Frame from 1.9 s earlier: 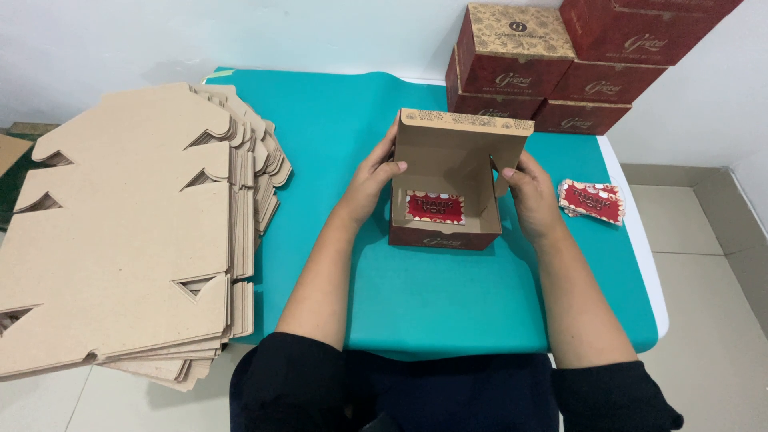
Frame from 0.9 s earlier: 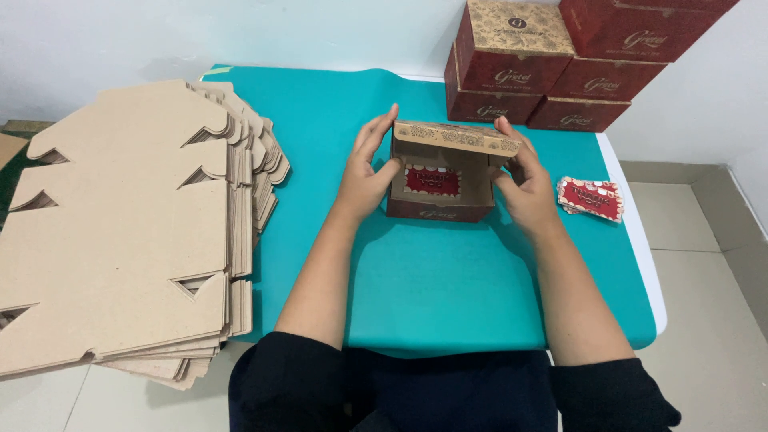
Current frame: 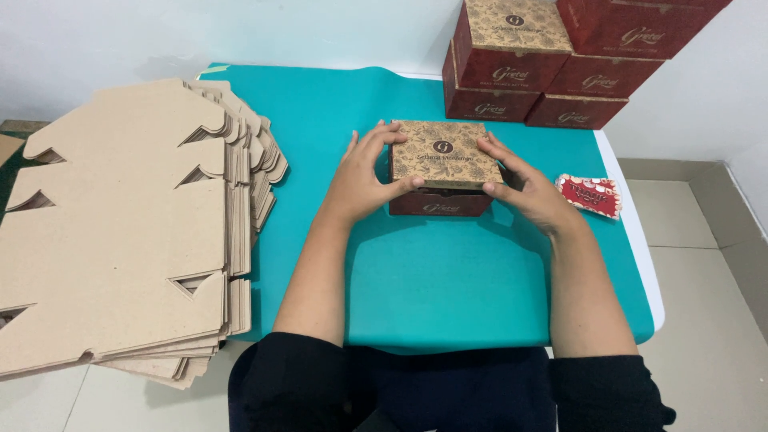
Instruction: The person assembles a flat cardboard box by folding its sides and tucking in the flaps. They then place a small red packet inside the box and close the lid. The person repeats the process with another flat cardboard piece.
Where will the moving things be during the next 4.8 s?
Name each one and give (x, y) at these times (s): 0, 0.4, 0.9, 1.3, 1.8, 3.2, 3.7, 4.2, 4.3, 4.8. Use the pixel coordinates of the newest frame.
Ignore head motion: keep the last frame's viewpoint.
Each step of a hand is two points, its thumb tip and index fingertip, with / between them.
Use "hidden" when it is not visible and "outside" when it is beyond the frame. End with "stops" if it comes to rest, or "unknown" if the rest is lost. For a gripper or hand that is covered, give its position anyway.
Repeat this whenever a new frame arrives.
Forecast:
red gift box with patterned tan lid: (442, 168) (441, 168) (440, 168) (440, 169) (439, 168) outside (528, 15) stops
flat die-cut cardboard box blank, red on one side: (119, 220) (119, 220) (119, 220) (119, 220) (119, 220) (119, 220) (133, 187) (61, 244) (43, 252) outside
left hand: (428, 184)/(408, 141) (424, 188)/(406, 144) (422, 183)/(409, 141) (416, 184)/(408, 137) (416, 186)/(394, 124) (490, 25)/outside (259, 160)/(260, 139) (37, 359)/(30, 312) (24, 370)/(18, 320) outside
right hand: (479, 191)/(479, 142) (484, 186)/(483, 144) (483, 200)/(483, 147) (481, 190)/(486, 132) (477, 195)/(489, 130) (574, 45)/(584, 50) (331, 219)/(321, 195) (208, 309)/(201, 301) (190, 316)/(189, 312) (133, 325)/(104, 329)

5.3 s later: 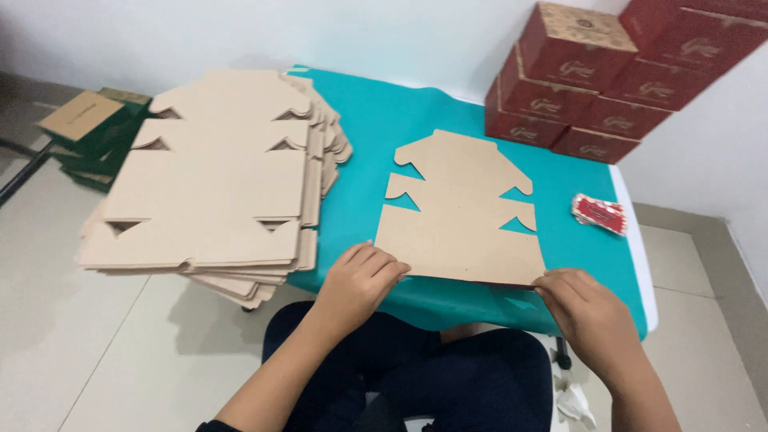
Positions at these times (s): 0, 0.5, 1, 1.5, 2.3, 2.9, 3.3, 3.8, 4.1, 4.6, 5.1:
flat die-cut cardboard box blank, red on one side: (461, 210) (490, 211) (483, 210) (485, 211) (486, 204) (497, 181) (485, 189) (485, 185) stops
left hand: (402, 270)/(404, 270) (439, 278)/(454, 263) (458, 326)/(451, 270) (464, 336)/(469, 276) (435, 266)/(447, 250) (456, 184)/(456, 153) (452, 219)/(445, 180) (452, 221)/(443, 181) (451, 221)/(442, 180) (472, 224)/(465, 163) (452, 207)/(416, 148)
right hand: (541, 295)/(538, 288) (525, 275)/(533, 249) (475, 296)/(468, 280) (488, 299)/(479, 286) (500, 287)/(482, 263) (519, 173)/(514, 164) (507, 191)/(497, 178) (462, 227)/(472, 171) (464, 230)/(479, 171) (494, 240)/(503, 181) (507, 208)/(515, 170)

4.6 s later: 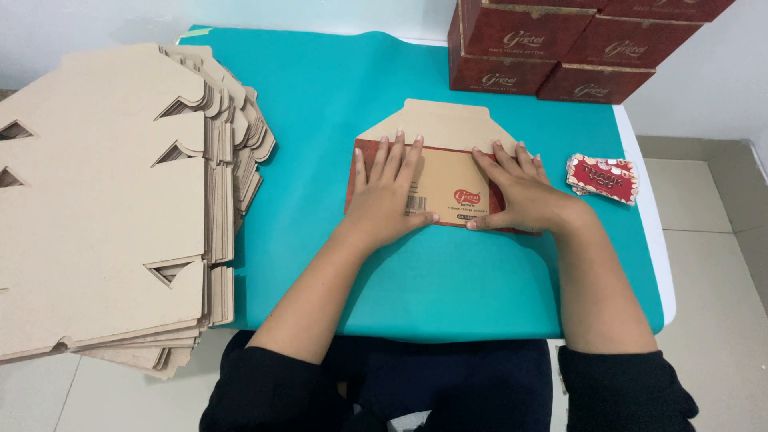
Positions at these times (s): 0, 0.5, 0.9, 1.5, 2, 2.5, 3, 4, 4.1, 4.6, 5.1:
flat die-cut cardboard box blank, red on one side: (446, 175) (445, 172) (445, 173) (471, 176) (466, 146) (445, 152) stops
left hand: (437, 218)/(418, 139) (406, 203)/(352, 127) (396, 173)/(345, 118) (426, 204)/(413, 172) (410, 178)/(399, 168) (412, 187)/(377, 106) (405, 204)/(398, 152) (407, 206)/(395, 146) stops
right hand: (467, 233)/(475, 152) (479, 192)/(488, 137) (467, 185)/(468, 137) (516, 147)/(502, 128) (498, 149)/(503, 124) (442, 177)/(444, 151) (441, 190)/(449, 149) (413, 214)/(431, 138) (415, 215)/(436, 137) (469, 221)/(494, 140) (503, 158)/(535, 120)

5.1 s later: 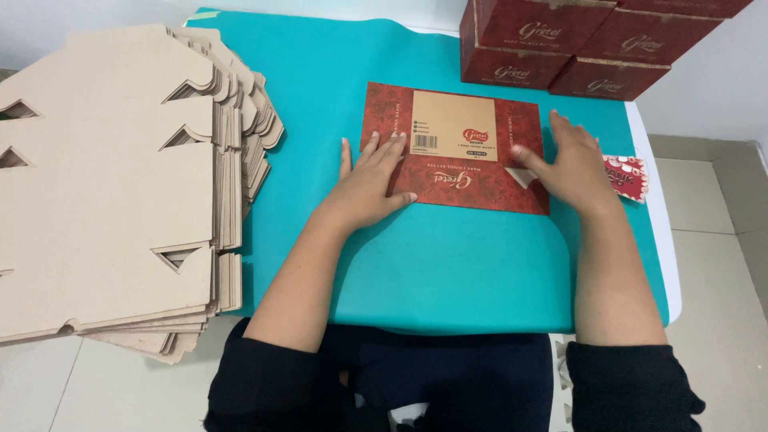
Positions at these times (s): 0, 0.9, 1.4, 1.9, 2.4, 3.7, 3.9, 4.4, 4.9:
flat die-cut cardboard box blank, red on one side: (454, 146) (475, 156) (503, 130) (455, 235) (436, 232) (445, 215) stops
left hand: (414, 199)/(404, 137) (381, 155)/(372, 101) (309, 100)/(283, 58) (320, 294)/(346, 269) (315, 307)/(284, 254) (333, 260)/(326, 230) (328, 258)/(325, 227) (323, 258)/(322, 229) (331, 261)/(322, 227)
right hand: (515, 152)/(549, 115) (528, 126)/(554, 98) (633, 164)/(646, 151) (371, 304)/(362, 283) (328, 318)/(326, 262) (333, 270)/(333, 244) (333, 270)/(332, 240) (332, 300)/(327, 261) (410, 221)/(413, 186)

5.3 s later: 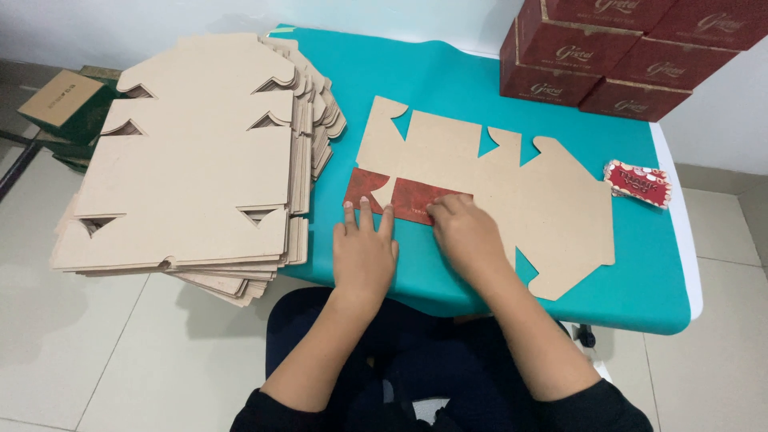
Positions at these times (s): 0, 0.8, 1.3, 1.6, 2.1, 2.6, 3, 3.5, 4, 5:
left hand: (392, 239)/(390, 209) (393, 242)/(392, 214) (451, 261)/(463, 224) (456, 261)/(465, 224) (464, 260)/(467, 225) (464, 260)/(478, 234) stops
right hand: (439, 222)/(429, 211) (463, 250)/(456, 237) (474, 291)/(468, 231) (480, 273)/(471, 238) (503, 213)/(507, 211) (492, 203)/(496, 194) (504, 253)/(510, 243) (502, 252)/(504, 241) (543, 302)/(537, 258) (517, 257)/(517, 245)

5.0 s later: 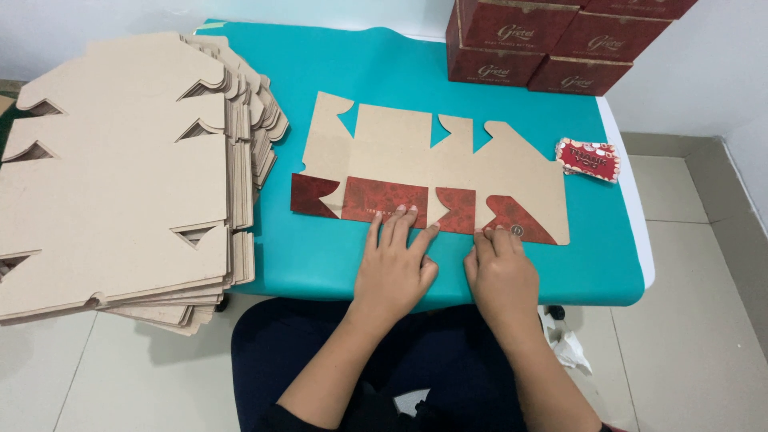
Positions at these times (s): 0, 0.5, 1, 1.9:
flat die-cut cardboard box blank, red on one side: (434, 174) (436, 172) (437, 176) (405, 170)
left hand: (424, 259)/(436, 228) (424, 259)/(435, 229) (437, 255)/(434, 225) (371, 271)/(365, 262)
right hand: (477, 247)/(477, 234) (547, 249)/(540, 247) (568, 221)/(570, 197) (388, 286)/(400, 283)

